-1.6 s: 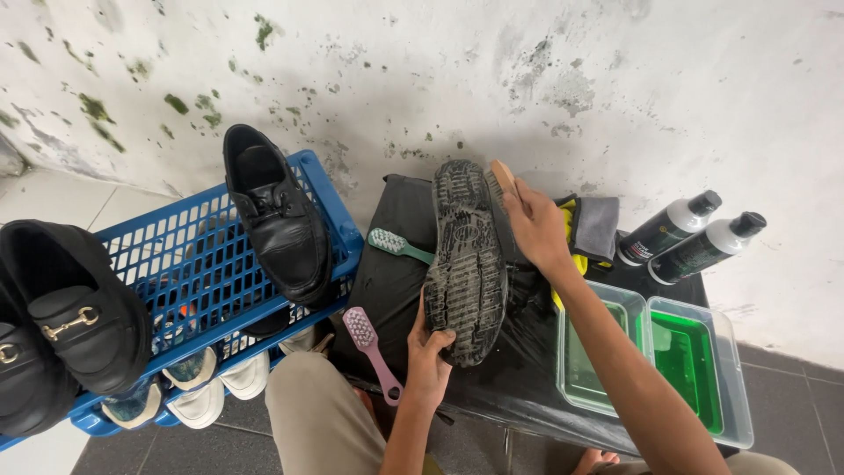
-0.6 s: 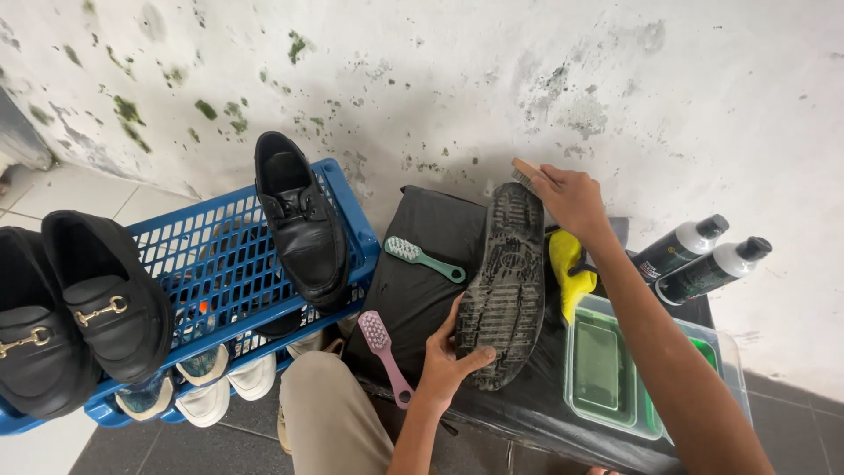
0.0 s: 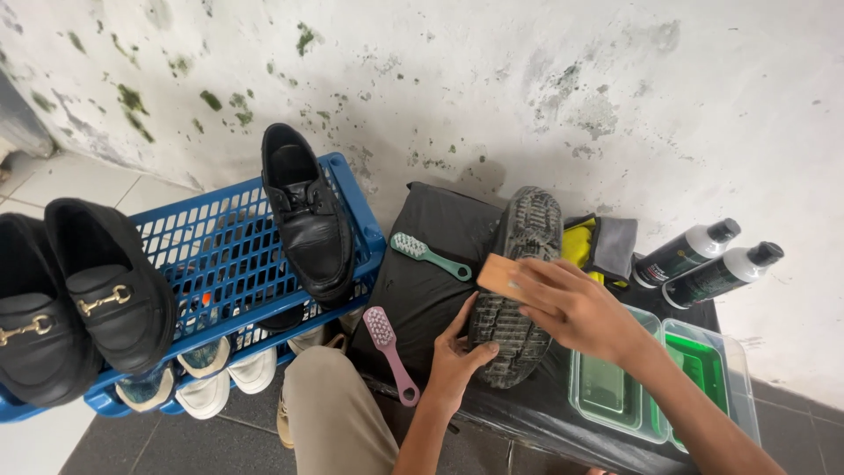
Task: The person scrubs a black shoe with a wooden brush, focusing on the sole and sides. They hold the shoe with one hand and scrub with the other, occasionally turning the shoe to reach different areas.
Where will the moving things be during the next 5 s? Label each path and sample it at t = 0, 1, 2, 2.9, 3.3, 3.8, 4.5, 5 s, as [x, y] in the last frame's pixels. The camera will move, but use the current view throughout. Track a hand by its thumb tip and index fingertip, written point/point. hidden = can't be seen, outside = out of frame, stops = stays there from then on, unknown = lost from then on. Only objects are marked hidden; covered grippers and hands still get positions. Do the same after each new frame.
wooden scrub brush: [512, 280] [549, 303] [526, 357] [565, 323] [566, 233] [557, 241] [534, 381] [542, 341]
left hand: [498, 341]/[478, 294] [492, 327]/[479, 295] [487, 331]/[476, 301] [495, 331]/[480, 299] [494, 332]/[478, 299] [489, 332]/[477, 299] [484, 326]/[478, 305] [484, 328]/[494, 330]
right hand: [524, 313]/[508, 279] [556, 336]/[561, 300] [530, 386]/[536, 336] [560, 346]/[576, 303] [567, 258]/[578, 215] [558, 263]/[564, 224] [536, 405]/[528, 359] [532, 362]/[545, 323]

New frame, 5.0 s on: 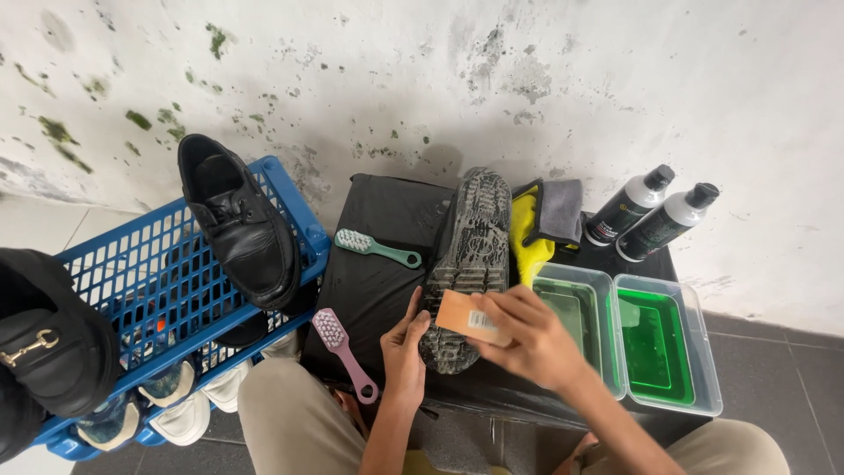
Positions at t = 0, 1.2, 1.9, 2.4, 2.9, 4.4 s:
wooden scrub brush: [475, 319] [490, 241] [462, 212] [453, 233] [456, 205] [494, 239]
left hand: [425, 313]/[437, 314] [439, 320]/[426, 290] [448, 327]/[440, 306] [440, 324]/[442, 320] [440, 325]/[441, 326] [435, 318]/[439, 315]
right hand: [468, 342]/[474, 300] [486, 267]/[494, 225] [463, 230]/[453, 198] [442, 250]/[442, 230] [450, 214]/[459, 209] [494, 262]/[492, 221]

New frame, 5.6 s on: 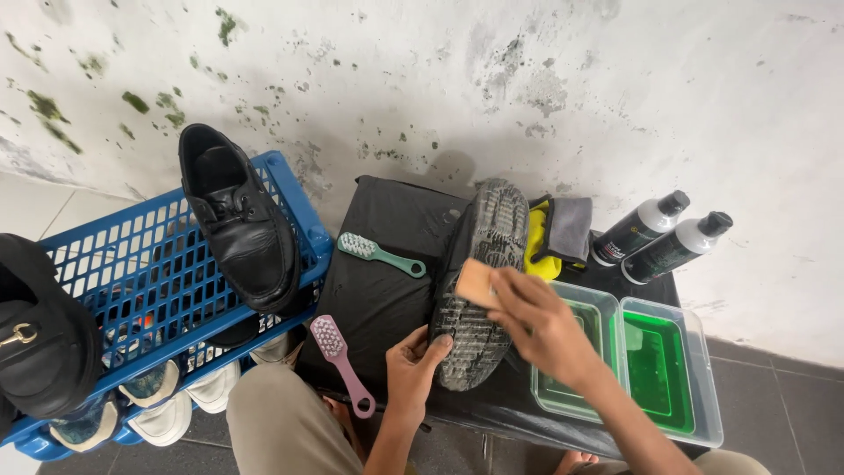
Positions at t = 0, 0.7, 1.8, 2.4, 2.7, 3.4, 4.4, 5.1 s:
wooden scrub brush: [488, 289] [494, 308] [509, 282] [529, 264] [517, 295] [517, 272] [503, 286] [510, 311]
left hand: [450, 338]/[450, 329] [451, 341]/[447, 326] [453, 340]/[446, 326] [452, 340]/[450, 330] [452, 339]/[450, 327] [456, 343]/[446, 325] [468, 356]/[462, 334] [465, 351]/[453, 330]
right hand: [493, 311]/[493, 275] [511, 347]/[498, 305] [520, 320]/[523, 281] [532, 299]/[541, 263] [529, 334]/[522, 292] [521, 310]/[532, 272] [503, 320]/[523, 270] [530, 339]/[516, 287]

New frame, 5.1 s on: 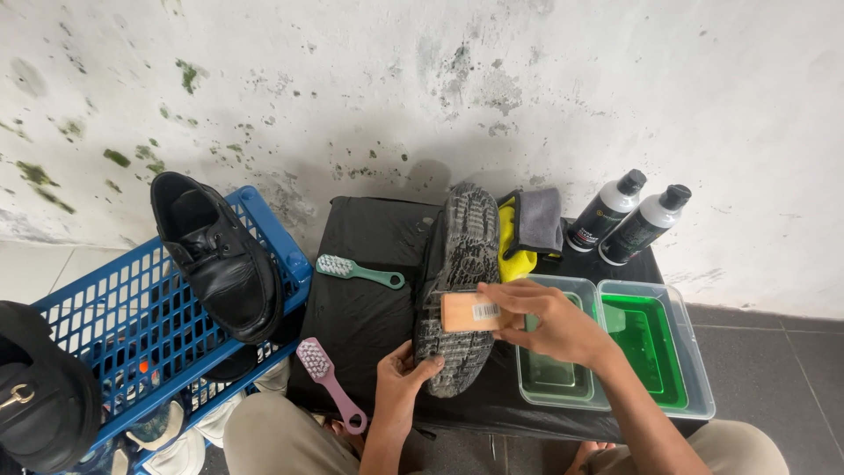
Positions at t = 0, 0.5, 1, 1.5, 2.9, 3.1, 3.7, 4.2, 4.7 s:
wooden scrub brush: [477, 311] [494, 264] [493, 276] [469, 338] [470, 324] [509, 283] [499, 324] [490, 347] [470, 362]
left hand: [442, 356]/[433, 336] [439, 355]/[409, 337] [437, 349]/[435, 343] [433, 347]/[435, 347] [421, 343]/[413, 370] [427, 346]/[414, 372] [416, 344]/[407, 335] stops
right hand: [500, 336]/[479, 287] [505, 297]/[501, 258] [506, 309]/[501, 264] [498, 376]/[469, 325] [482, 344]/[462, 300] [510, 311]/[500, 267] [500, 352]/[494, 302] [504, 372]/[489, 325] [487, 387]/[473, 344]

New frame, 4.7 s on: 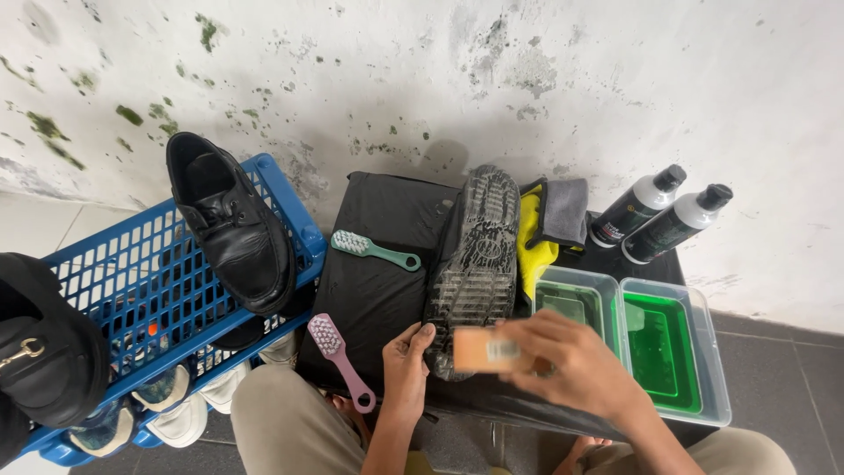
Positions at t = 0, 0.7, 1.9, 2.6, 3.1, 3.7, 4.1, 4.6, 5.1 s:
wooden scrub brush: [492, 350] [510, 296] [495, 234] [472, 159] [472, 187] [477, 194] [490, 162] [484, 226] [486, 197]
left hand: [430, 325]/[427, 315] [434, 328]/[421, 317] [458, 340]/[453, 323] [441, 329]/[437, 312] [444, 329]/[443, 338] [442, 329]/[442, 323] [441, 328]/[443, 329] [441, 328]/[439, 337] [445, 331]/[445, 330]
right hand: [507, 376]/[496, 332] [513, 325]/[521, 278] [496, 260]/[510, 217] [478, 181]/[474, 152] [470, 201]/[470, 167] [471, 215]/[470, 176] [483, 169]/[496, 144] [473, 240]/[491, 209] [477, 205]/[493, 183]

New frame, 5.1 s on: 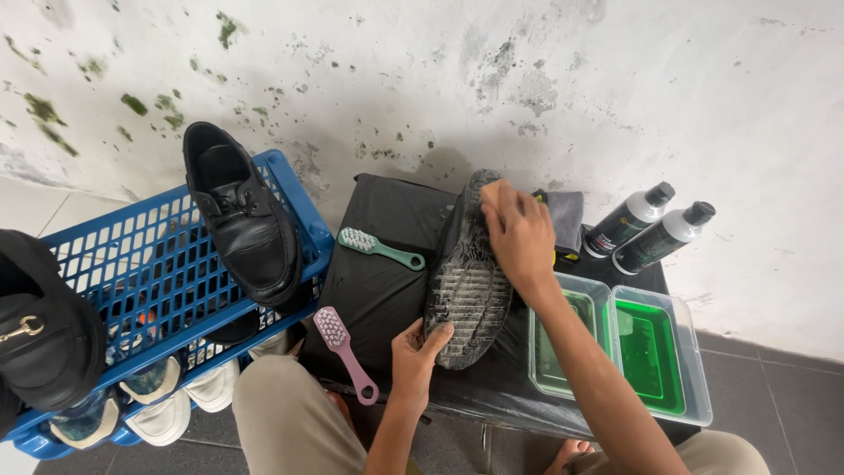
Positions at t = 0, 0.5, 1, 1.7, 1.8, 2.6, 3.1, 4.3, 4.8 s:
black shoe with soapy sole: [472, 269] [471, 271] [472, 271] [479, 272] [481, 271] [485, 270] [486, 273] [491, 274] [484, 272]
wooden scrub brush: [496, 201] [496, 187] [492, 244] [497, 301] [507, 287] [505, 289] [503, 294] [525, 268] [505, 287]
left hand: [451, 325]/[450, 325] [448, 326]/[422, 315] [449, 325]/[419, 316] [456, 326]/[450, 337] [457, 326]/[453, 336] [464, 333]/[461, 323] [472, 334]/[452, 316] [472, 337]/[467, 330] [462, 332]/[459, 324]
right hand: [487, 207]/[503, 187] [491, 196]/[501, 169] [483, 259]/[489, 226] [503, 329]/[487, 287] [512, 317]/[499, 279] [516, 321]/[506, 285] [507, 324]/[506, 301] [524, 298]/[531, 268] [506, 322]/[507, 286]

